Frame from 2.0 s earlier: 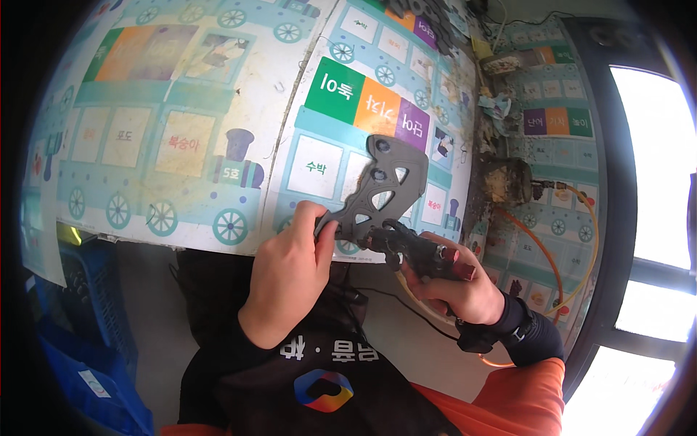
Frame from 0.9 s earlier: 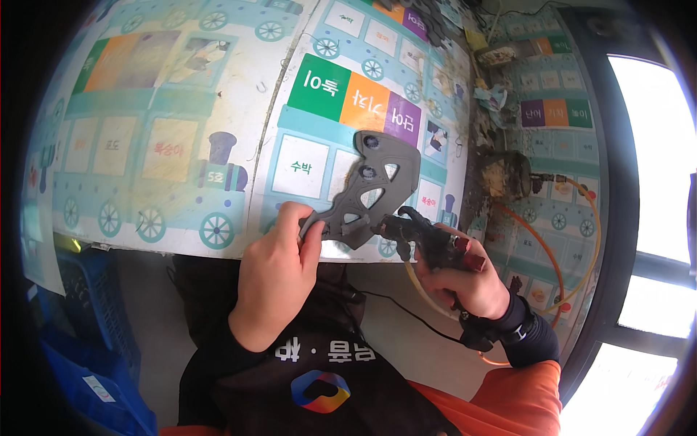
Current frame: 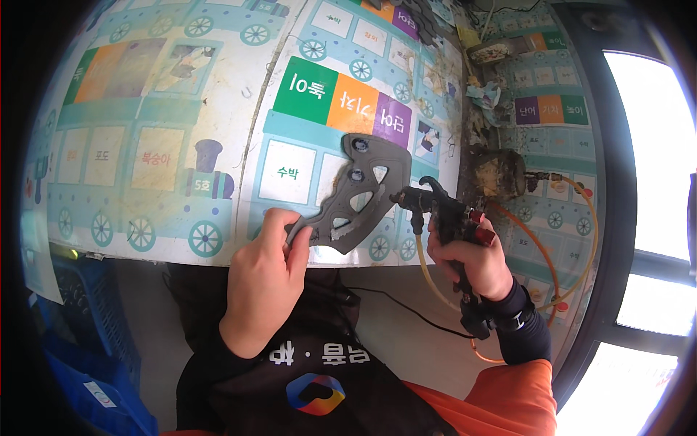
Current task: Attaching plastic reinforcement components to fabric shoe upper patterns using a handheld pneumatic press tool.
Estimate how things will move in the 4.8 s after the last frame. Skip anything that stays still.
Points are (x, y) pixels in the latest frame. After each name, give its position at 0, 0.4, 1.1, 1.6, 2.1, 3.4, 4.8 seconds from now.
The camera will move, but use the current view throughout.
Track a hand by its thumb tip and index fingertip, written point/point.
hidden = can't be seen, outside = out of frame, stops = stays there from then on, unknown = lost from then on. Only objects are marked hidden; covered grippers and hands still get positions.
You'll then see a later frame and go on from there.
black pneumatic spray gun: (451, 216) (456, 203) (446, 191) (439, 200) (447, 218) (426, 238) (461, 187)
gray perforated shoe upper piece: (360, 192) (360, 191) (359, 191) (358, 191) (359, 193) (357, 193) (360, 207)
left hand: (305, 234)/(292, 221) (305, 234)/(292, 222) (304, 233)/(294, 222) (306, 233)/(294, 221) (305, 232)/(294, 221) (307, 233)/(294, 224) (323, 239)/(312, 228)
right hand: (442, 255)/(433, 227) (445, 234)/(439, 218) (436, 224)/(428, 206) (429, 233)/(422, 219) (435, 256)/(426, 230) (414, 277)/(406, 250) (458, 214)/(462, 182)

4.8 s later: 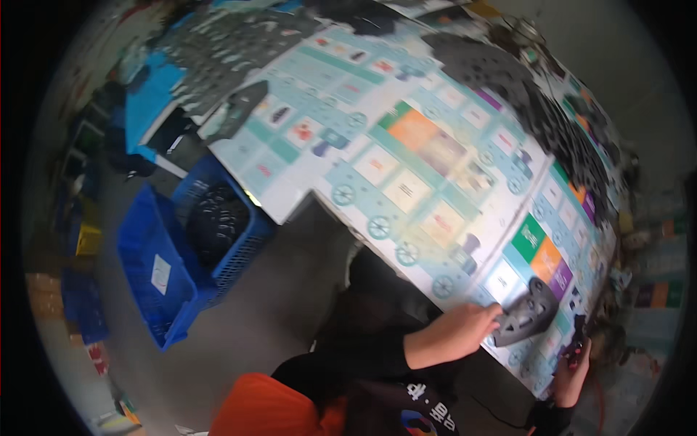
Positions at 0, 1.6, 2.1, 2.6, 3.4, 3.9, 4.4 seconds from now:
black pneumatic spray gun: (576, 343) (570, 329) stops
gray perforated shoe upper piece: (528, 314) (260, 131) stops
gray perforated shoe upper piece: hidden hidden hidden (649, 172) (589, 352) (592, 354) (589, 334)
gray perforated shoe upper piece: hidden hidden hidden (601, 226) (499, 158) (544, 155) (558, 142)
left hand: (495, 325)/(492, 317) (571, 130)/(568, 107) (572, 120)/(570, 116) (654, 146)/(664, 159) (505, 152)/(489, 128) (548, 143)/(541, 138) (579, 154)/(562, 124)
right hand: (565, 362)/(579, 338) (522, 349)/(539, 341) (524, 349)/(539, 342) (552, 358)/(569, 350) (584, 362)/(590, 356) (596, 372)/(594, 359) (585, 354)/(591, 343)

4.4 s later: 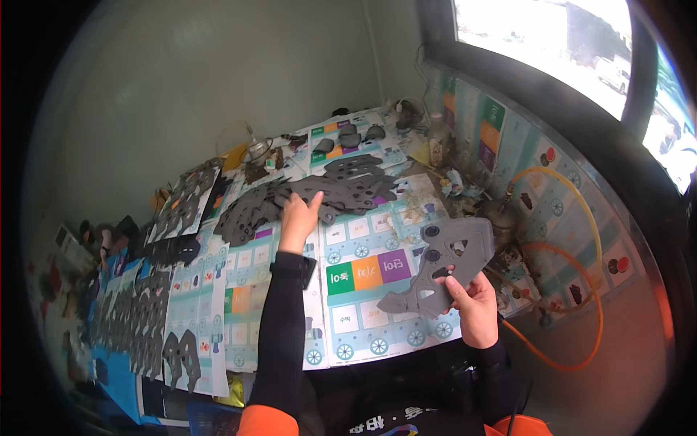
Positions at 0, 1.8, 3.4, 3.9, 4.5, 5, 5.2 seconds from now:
gray perforated shoe upper piece: (444, 267) (395, 316) stops
left hand: (329, 196)/(310, 193) (201, 310)/(160, 306) (346, 363)/(347, 357) (310, 383)/(314, 374) (217, 405)/(234, 368) (229, 414)/(234, 398) (331, 396)/(337, 396)
right hand: (458, 279)/(457, 267) (482, 279)/(477, 253) (486, 362)/(480, 378) (258, 390)/(251, 391) (352, 255)/(311, 237) (282, 332)/(272, 339) (318, 399)/(316, 400)

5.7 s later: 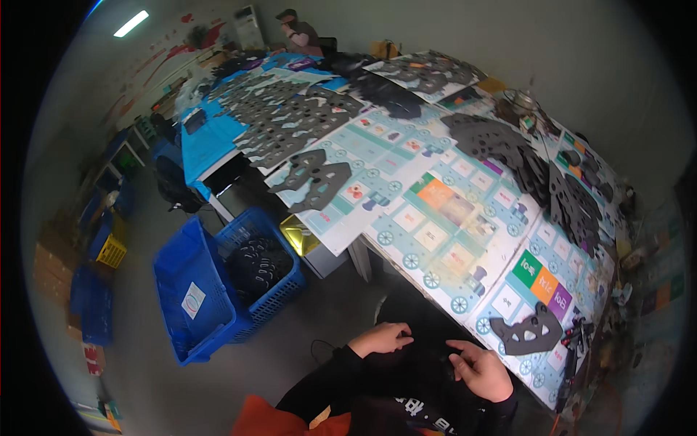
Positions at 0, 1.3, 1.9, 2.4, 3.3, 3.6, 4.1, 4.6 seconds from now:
left hand: (413, 339)/(408, 335) (410, 331)/(404, 325) (399, 327)/(395, 320) (398, 326)/(394, 315) (378, 320)/(384, 308) (380, 322)/(385, 311) (382, 319)/(387, 307) (377, 319)/(381, 307)
right hand: (453, 360)/(452, 346) (546, 355)/(562, 354) (545, 352)/(562, 346) (467, 373)/(471, 361) (441, 361)/(472, 344) stops

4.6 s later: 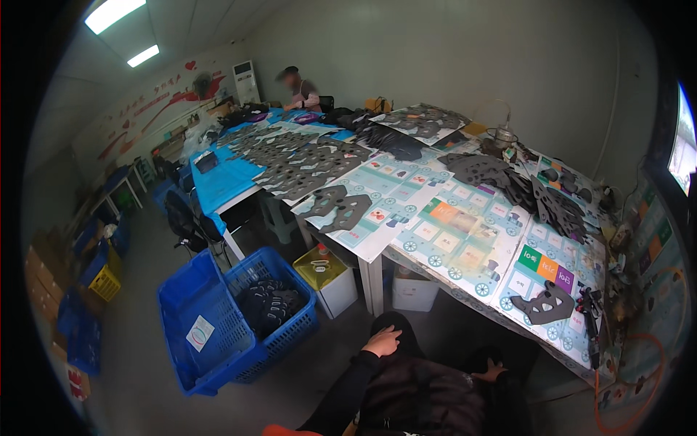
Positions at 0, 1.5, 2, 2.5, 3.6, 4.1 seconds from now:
left hand: (398, 341)/(400, 331) (421, 356)/(409, 355) (420, 355)/(411, 351) (549, 370)/(573, 304) (414, 342)/(406, 348) (415, 345)/(407, 348)
right hand: (469, 376)/(491, 356) (465, 375)/(483, 365) (464, 375)/(484, 363) (447, 311)/(423, 292) (481, 372)/(501, 372) (482, 373)/(505, 372)

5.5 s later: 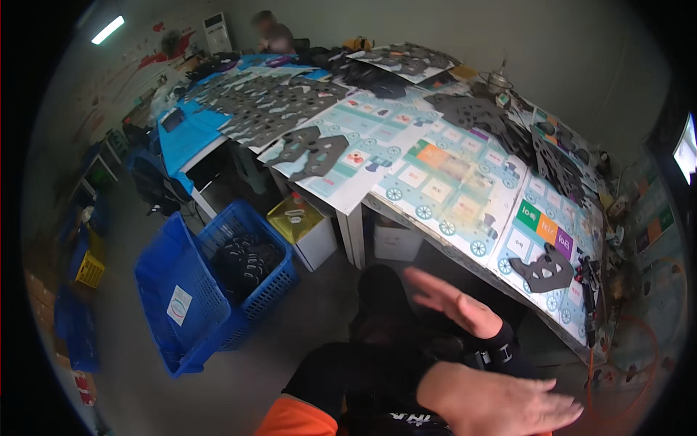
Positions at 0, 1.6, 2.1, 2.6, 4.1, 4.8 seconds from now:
gray perforated shoe upper piece: hidden hidden hidden hidden (543, 157) (601, 211)
left hand: outside/(569, 402) (389, 222)/(353, 161) (463, 240)/(470, 178) (375, 258)/(368, 284) (537, 153)/(528, 145) (598, 181)/(595, 170)
right hand: (408, 301)/(374, 301) (453, 156)/(491, 112) (494, 150)/(500, 106) (503, 279)/(504, 296) (560, 300)/(565, 296) (571, 295)/(576, 290)

